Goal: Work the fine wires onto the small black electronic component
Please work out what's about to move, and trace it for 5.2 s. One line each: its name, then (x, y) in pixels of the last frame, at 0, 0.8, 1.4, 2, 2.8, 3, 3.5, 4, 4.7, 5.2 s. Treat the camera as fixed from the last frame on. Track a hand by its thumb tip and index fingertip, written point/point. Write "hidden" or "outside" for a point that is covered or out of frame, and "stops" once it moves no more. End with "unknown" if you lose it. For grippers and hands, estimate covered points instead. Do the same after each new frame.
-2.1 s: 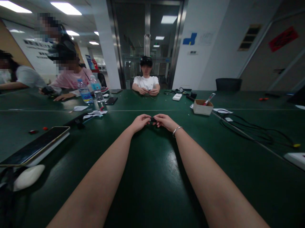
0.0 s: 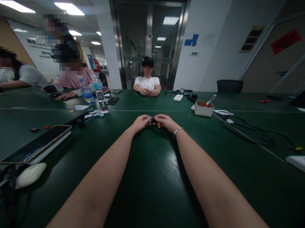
right hand: (154, 119)/(154, 118) (155, 119)/(154, 118) (154, 120)/(155, 116) (155, 118)/(154, 115) (155, 118)/(154, 115) (155, 117)/(155, 115) (156, 117)/(157, 111) (156, 114)/(155, 114) (156, 116)/(157, 111) (157, 115)/(156, 115)

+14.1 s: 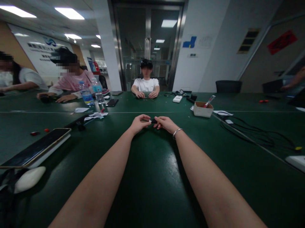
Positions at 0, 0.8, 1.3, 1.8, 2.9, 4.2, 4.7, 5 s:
right hand: (154, 118)/(155, 122) (155, 119)/(154, 118) (154, 122)/(154, 113) (155, 119)/(154, 114) (155, 118)/(154, 115) (155, 121)/(155, 115) (155, 121)/(154, 118) (155, 121)/(154, 118)

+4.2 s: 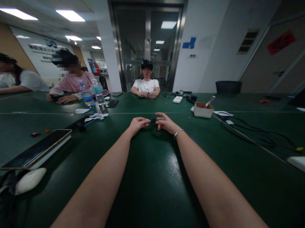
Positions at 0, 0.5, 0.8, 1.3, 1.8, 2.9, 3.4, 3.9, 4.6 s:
right hand: (156, 122)/(155, 115) (155, 122)/(154, 119) (156, 122)/(154, 119) (156, 121)/(155, 119) (157, 119)/(156, 117) (155, 122)/(153, 120) stops

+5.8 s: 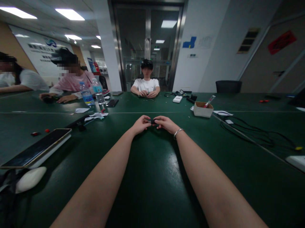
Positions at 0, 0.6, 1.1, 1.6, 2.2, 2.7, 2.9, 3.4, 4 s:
right hand: (154, 122)/(153, 120) (155, 122)/(153, 120) (154, 121)/(153, 120) (156, 123)/(154, 116) (155, 119)/(154, 117) (155, 116)/(155, 119) (155, 117)/(154, 119) (155, 119)/(155, 116) (155, 121)/(156, 112)

